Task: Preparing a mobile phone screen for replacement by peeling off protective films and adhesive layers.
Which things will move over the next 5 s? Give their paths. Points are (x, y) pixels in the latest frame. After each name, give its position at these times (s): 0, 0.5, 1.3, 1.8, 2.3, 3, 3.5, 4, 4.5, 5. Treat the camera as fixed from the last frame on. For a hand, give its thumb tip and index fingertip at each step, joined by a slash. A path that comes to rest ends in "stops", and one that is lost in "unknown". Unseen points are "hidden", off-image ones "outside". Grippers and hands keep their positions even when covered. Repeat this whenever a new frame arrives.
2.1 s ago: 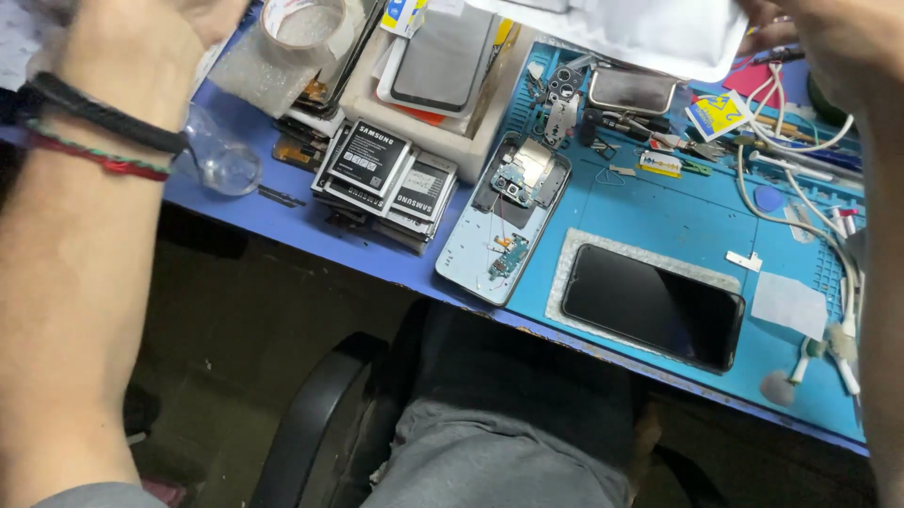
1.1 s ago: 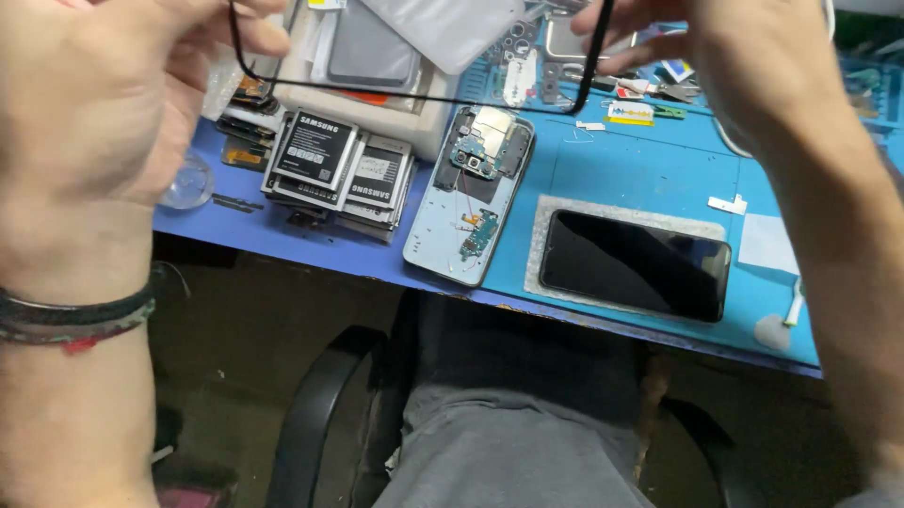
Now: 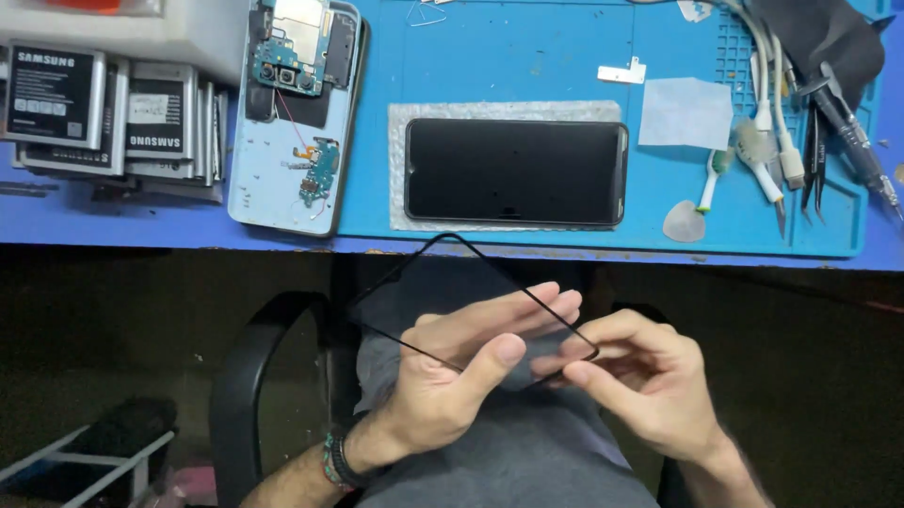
black-bordered front glass panel: (473, 313) (492, 336) (674, 250) outside outside outside stops
left hand: (517, 342)/(547, 285) (400, 337)/(469, 237) outside unknown
right hand: (569, 372)/(569, 353) (518, 415)/(549, 278) (632, 327)/(695, 154) outside outside outside outside outside outside outside

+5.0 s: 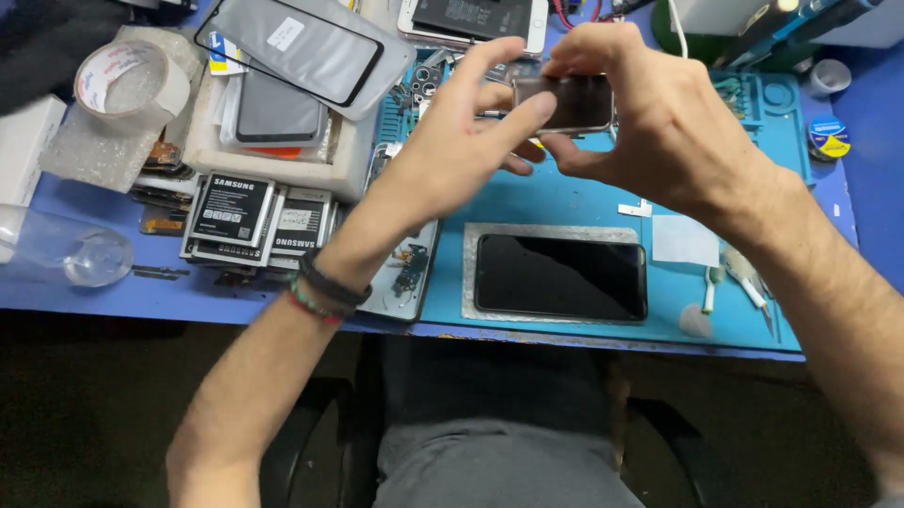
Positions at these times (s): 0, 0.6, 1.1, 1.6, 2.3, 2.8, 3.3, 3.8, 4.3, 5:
small metal-rimmed clasp case with tan lining: (562, 103) (598, 89) (599, 102) (603, 112) (577, 130) (552, 134) (501, 126) (549, 118) (547, 132) (522, 119)
left hand: (548, 112)/(538, 60) (592, 101)/(610, 91) (623, 146)/(602, 37) (604, 102)/(610, 118) (574, 96)/(545, 147) (549, 99)/(510, 147) (492, 84)/(475, 126) (542, 99)/(512, 155) (544, 109)/(503, 160) (512, 93)/(479, 140)
right hand: (552, 128)/(567, 53) (619, 107)/(600, 140) (621, 122)/(619, 149) (615, 156)/(620, 186) (627, 139)/(634, 145) (607, 127)/(619, 169) (606, 167)/(595, 184) (556, 129)/(547, 161) (537, 155)/(564, 177) (592, 158)/(596, 180)

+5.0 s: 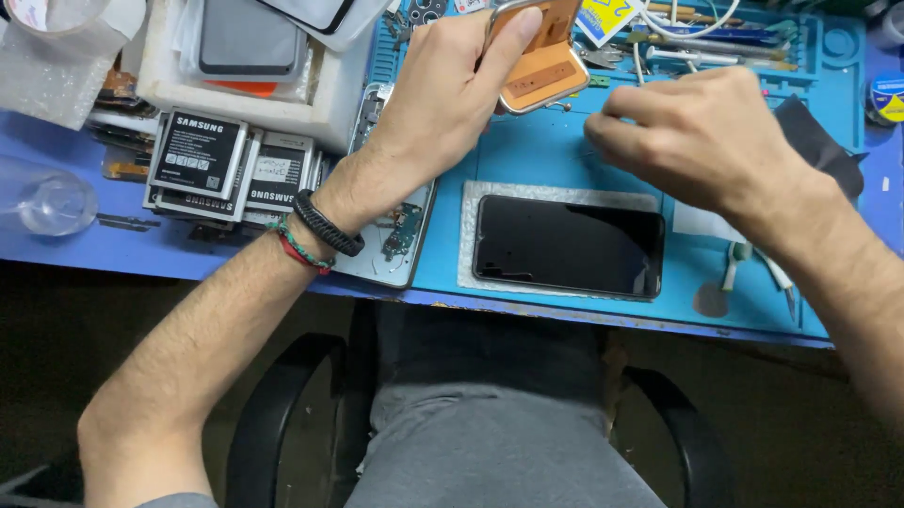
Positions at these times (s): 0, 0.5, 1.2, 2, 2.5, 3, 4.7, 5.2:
black-bordered front glass panel: (308, 10) (308, 10) (308, 10) (308, 10) hidden hidden outside hidden
left hand: (529, 21)/(486, 81) (543, 31)/(512, 86) (566, 139)/(538, 32) (473, 407)/(490, 400) (504, 380)/(519, 379) (517, 377)/(533, 375) (403, 367)/(412, 333) (389, 352)/(344, 280)
right hand: (615, 110)/(618, 136) (633, 106)/(654, 14) unknown

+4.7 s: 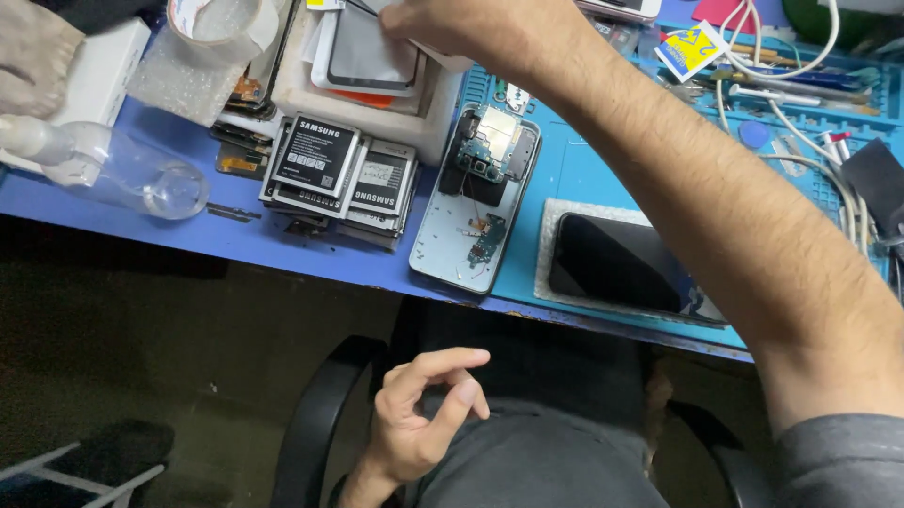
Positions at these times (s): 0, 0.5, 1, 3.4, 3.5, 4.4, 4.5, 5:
black-bordered front glass panel: (388, 14) hidden hidden hidden hidden outside outside outside
left hand: (471, 383)/(481, 351) (458, 367)/(419, 294) (603, 471)/(635, 457) outside outside outside outside outside

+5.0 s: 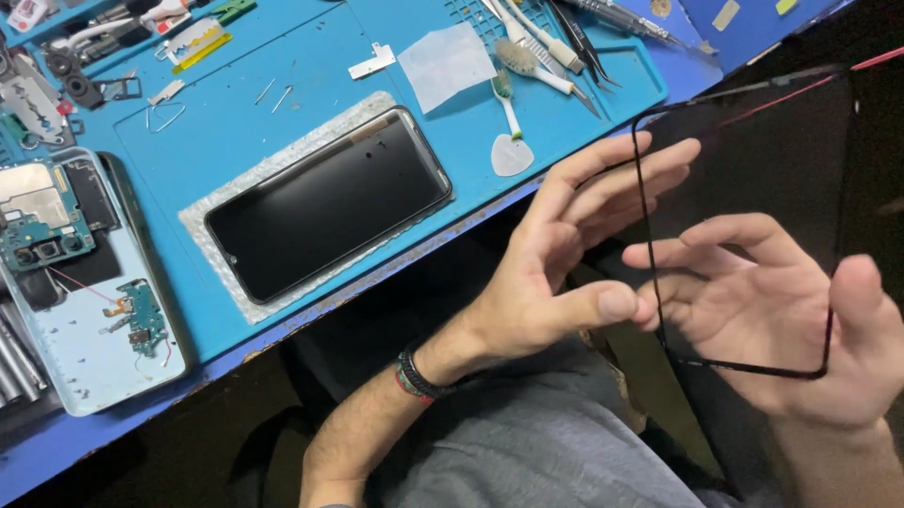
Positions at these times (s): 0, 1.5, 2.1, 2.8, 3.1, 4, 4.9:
black-bordered front glass panel: (743, 226) (837, 271) (866, 294) (896, 294) (898, 293) (868, 305) (783, 297)
left hand: (639, 304)/(640, 146) (745, 330)/(761, 337) (788, 352)/(797, 357) (801, 354)/(801, 358) (793, 346)/(789, 351) (790, 367)/(774, 362) (736, 268)/(730, 274)
right hand: (858, 267)/(702, 239) (887, 313)/(844, 197) outside/(889, 223) outside outside (855, 317)/(861, 263) (791, 406)/(779, 297)

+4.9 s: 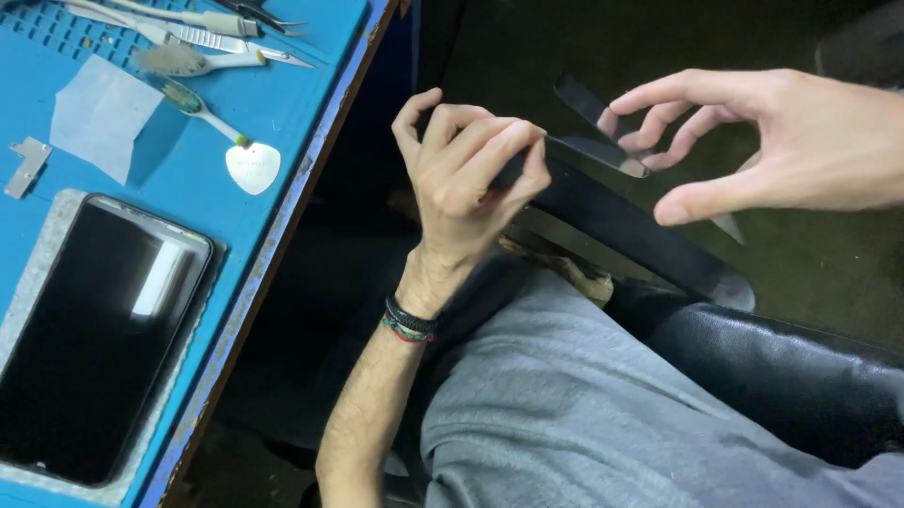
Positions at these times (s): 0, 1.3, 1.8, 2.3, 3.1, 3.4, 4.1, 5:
black-bordered front glass panel: (596, 127) (704, 114) (572, 126) (413, 140) (249, 336) (273, 322) (124, 389) outside
clear protective film: (572, 144) (536, 98) hidden hidden hidden hidden hidden hidden
left hand: (538, 128)/(534, 139) (471, 141)/(485, 127) (424, 286)/(435, 291) outside outside/(62, 417) (240, 410)/(75, 393) (240, 388)/outside (95, 485)/outside
right hand: (662, 221)/(603, 125) (751, 183)/(678, 61) unknown

